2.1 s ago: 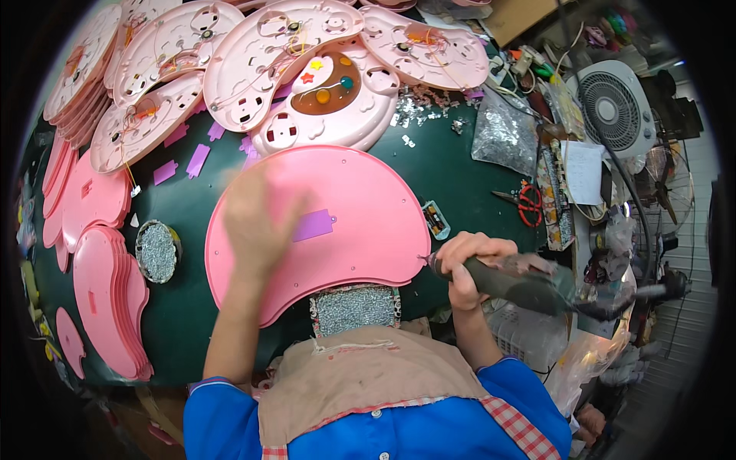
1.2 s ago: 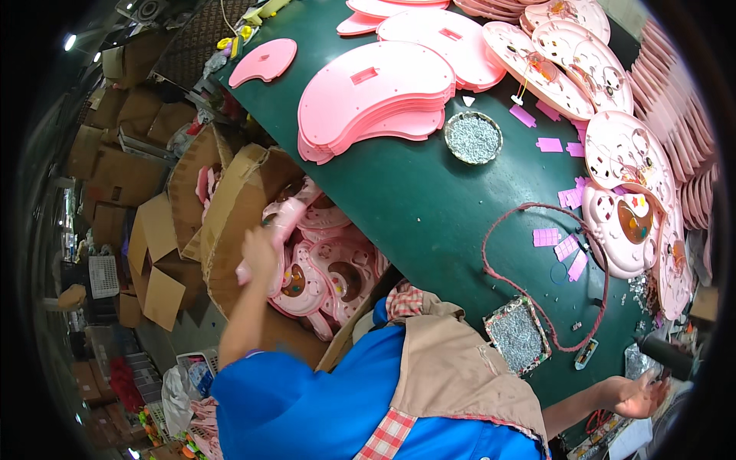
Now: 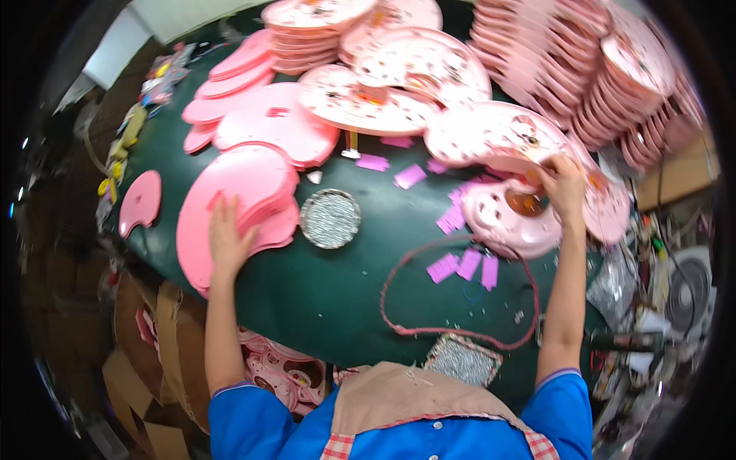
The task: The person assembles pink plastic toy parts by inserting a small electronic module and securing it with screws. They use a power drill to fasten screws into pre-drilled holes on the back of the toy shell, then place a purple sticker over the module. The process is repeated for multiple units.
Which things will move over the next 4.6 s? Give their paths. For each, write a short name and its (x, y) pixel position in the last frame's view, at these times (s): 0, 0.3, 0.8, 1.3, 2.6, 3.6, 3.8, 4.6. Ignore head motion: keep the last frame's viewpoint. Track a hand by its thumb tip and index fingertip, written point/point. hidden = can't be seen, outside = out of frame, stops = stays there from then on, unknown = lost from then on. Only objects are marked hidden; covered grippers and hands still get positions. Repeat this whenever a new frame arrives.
light pink wired toy front shell: (500, 135) (481, 241) (479, 289) (509, 294) stops
pink plastic back cover: (230, 201) (224, 204) (229, 204) (422, 248) (445, 238) (439, 241) (440, 236) (421, 241)
left hand: (255, 230)/(232, 198) (238, 220)/(223, 195) (210, 232)/(218, 196) (409, 287)/(415, 245) (446, 297)/(441, 242) (429, 313)/(432, 262) (425, 306)/(433, 251) (404, 257)/(431, 245)
right hand: (537, 168)/(544, 166) (517, 302)/(525, 304) (435, 296)/(443, 286) (438, 282)/(432, 281) (500, 260)/(506, 258) (443, 283)/(440, 289) (454, 286)/(450, 288) (430, 304)/(438, 273)

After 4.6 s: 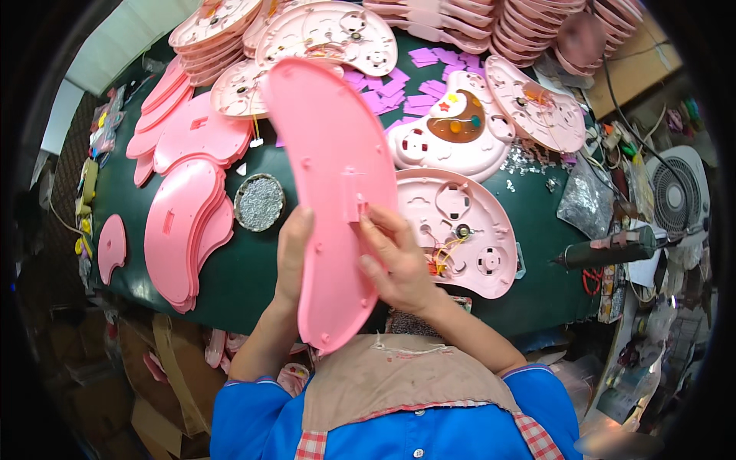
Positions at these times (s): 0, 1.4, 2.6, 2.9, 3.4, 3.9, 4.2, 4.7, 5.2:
pink plastic back cover: (339, 195) (345, 204) (393, 191) (390, 183) (390, 183) (390, 183) (396, 184) (397, 221) (401, 232)
small teal battery tester: (520, 262) (520, 262) (500, 207) (409, 176) (421, 177) (482, 185) (512, 242) stops
left hand: (304, 211)/(344, 196) (345, 250)/(350, 235) (379, 249)/(408, 257) (356, 271)/(372, 282) (368, 265)/(379, 273) (355, 278)/(374, 283) (314, 181)/(289, 159) (329, 205)/(307, 197) (376, 177)/(360, 173)
right hand: (362, 257)/(360, 223) (511, 180)/(510, 181) (487, 218)/(491, 202) (405, 189)/(399, 174) (416, 191)/(411, 176) (471, 192)/(476, 179) (481, 219)/(491, 207) (448, 183)/(462, 187) (421, 109)/(421, 102)

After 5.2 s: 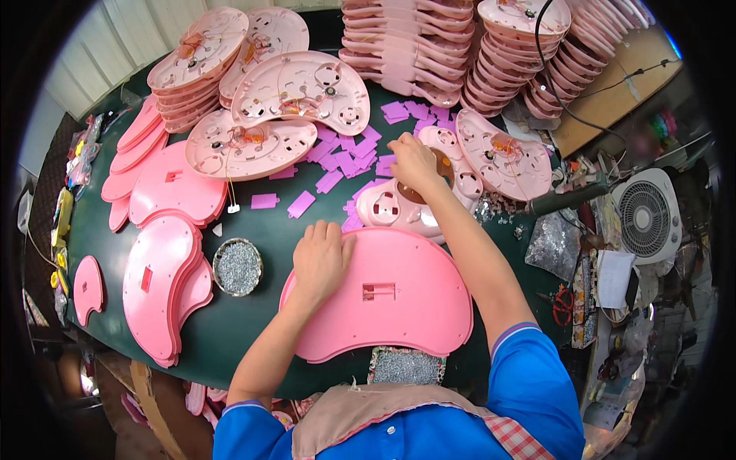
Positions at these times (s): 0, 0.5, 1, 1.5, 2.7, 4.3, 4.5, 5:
dark electric screwdriver: (569, 198) (569, 198) (569, 198) (569, 198) (493, 374) (404, 246) (390, 239) (347, 286)
purple battery lid: hidden (397, 150) (381, 291) stops
left hand: (352, 242)/(337, 237) (360, 318)/(331, 271) (368, 323)/(362, 280) (371, 355)/(374, 345) (402, 354)/(397, 347) (401, 375)/(401, 369) (406, 374)/(401, 365) (327, 299)/(317, 296)
right hand: (394, 168)/(394, 160) (396, 168)/(393, 164) (389, 283)/(386, 275) (404, 317)/(421, 275) (446, 390)/(477, 355) (347, 241)/(365, 212) (342, 237)/(353, 215) (336, 288)/(364, 242)

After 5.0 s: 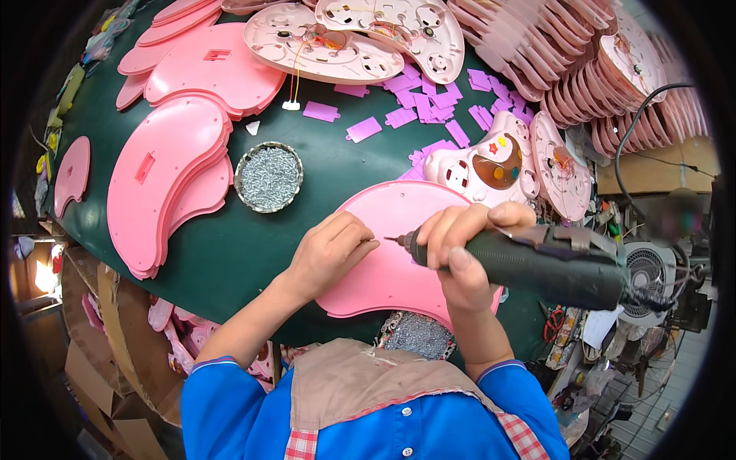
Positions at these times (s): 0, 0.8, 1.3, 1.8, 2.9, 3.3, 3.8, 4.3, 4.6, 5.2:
dark electric screwdriver: (523, 262) (466, 271) (464, 248) (444, 290) (519, 333) (521, 339) (528, 347) (523, 349) (490, 334) (537, 352)
left hand: (373, 245)/(366, 239) (333, 255)/(324, 252) (340, 255)/(328, 234) (282, 184)/(268, 165) (377, 283)/(380, 280) (384, 282)/(383, 279) (386, 286)/(389, 281) (390, 293)/(393, 289) (378, 297)/(375, 293) (401, 317)/(402, 312)
right hand: (444, 248)/(500, 209) (366, 257)/(403, 224) (371, 253)/(411, 197) (351, 296)/(380, 255) (452, 327)/(511, 294) (459, 328)/(511, 294) (478, 336)/(533, 306) (452, 336)/(502, 309) (416, 317)/(447, 299) (480, 351)/(522, 314)

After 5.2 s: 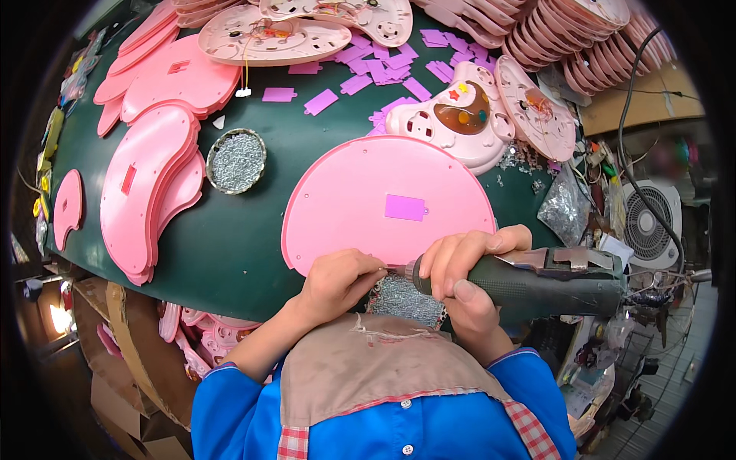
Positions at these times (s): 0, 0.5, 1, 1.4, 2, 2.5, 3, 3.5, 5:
dark electric screwdriver: (523, 283) (549, 301) (519, 276) (531, 313) (565, 213) (559, 189) (577, 251) (593, 280) (608, 218)
pink plastic back cover: (391, 204) (391, 204) (391, 204) (391, 204) (391, 204) (391, 204) (391, 204) (391, 204) (153, 328)
left hand: (381, 275)/(380, 268) (408, 286)/(413, 276) (410, 273)/(415, 264) (409, 292)/(406, 282) (399, 222)/(388, 214) (443, 196)/(439, 188) (414, 306)/(422, 297) (455, 268)/(461, 260) (159, 352)/(146, 349)
right hand: (452, 287)/(494, 237) (494, 298)/(535, 261) (450, 258)/(480, 239) (462, 304)/(506, 273) (508, 177)/(542, 163) (510, 170)/(536, 147) (527, 220)/(553, 210) (545, 258)/(573, 243) (567, 222)/(587, 212)

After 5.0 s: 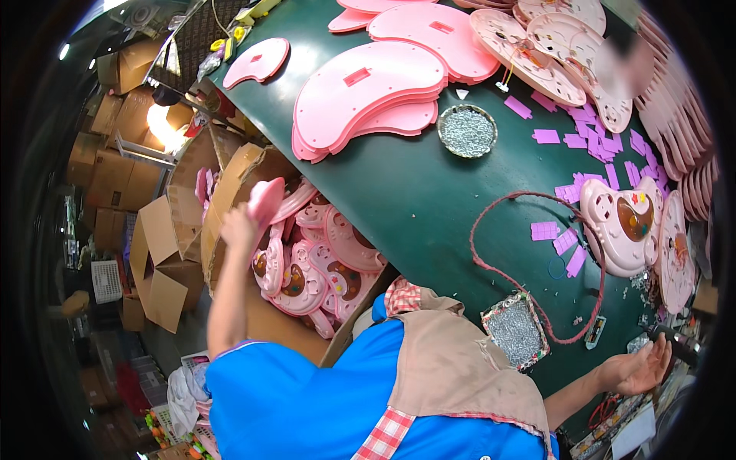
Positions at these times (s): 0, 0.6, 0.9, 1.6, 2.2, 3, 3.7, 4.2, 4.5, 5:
light pink toy front shell with brown panel: (623, 224) (623, 224) (613, 223) (628, 235) (602, 245) (553, 253) (603, 251) stops
pink plastic back cover: (363, 86) (363, 86) (363, 86) (363, 86) (363, 86) (359, 86) (420, 62) (548, 173) (547, 172) (563, 175)
left hand: (255, 223)/(246, 212) (251, 166)/(243, 166) (374, 103)/(371, 87) (618, 202)/(608, 208) (523, 236)/(548, 242) (370, 108)/(359, 80) (376, 72)/(412, 76) (524, 178)/(532, 187) (521, 187)/(527, 185) (535, 211)/(540, 185)
right hand: (652, 348)/(667, 349) (622, 255)/(636, 246) (613, 180)/(619, 182) (636, 266)/(646, 269) (639, 329)/(637, 292) (589, 270)/(588, 277) (584, 224)/(583, 214) (546, 217)/(541, 216) (537, 220)/(534, 225) (551, 232)/(551, 234)

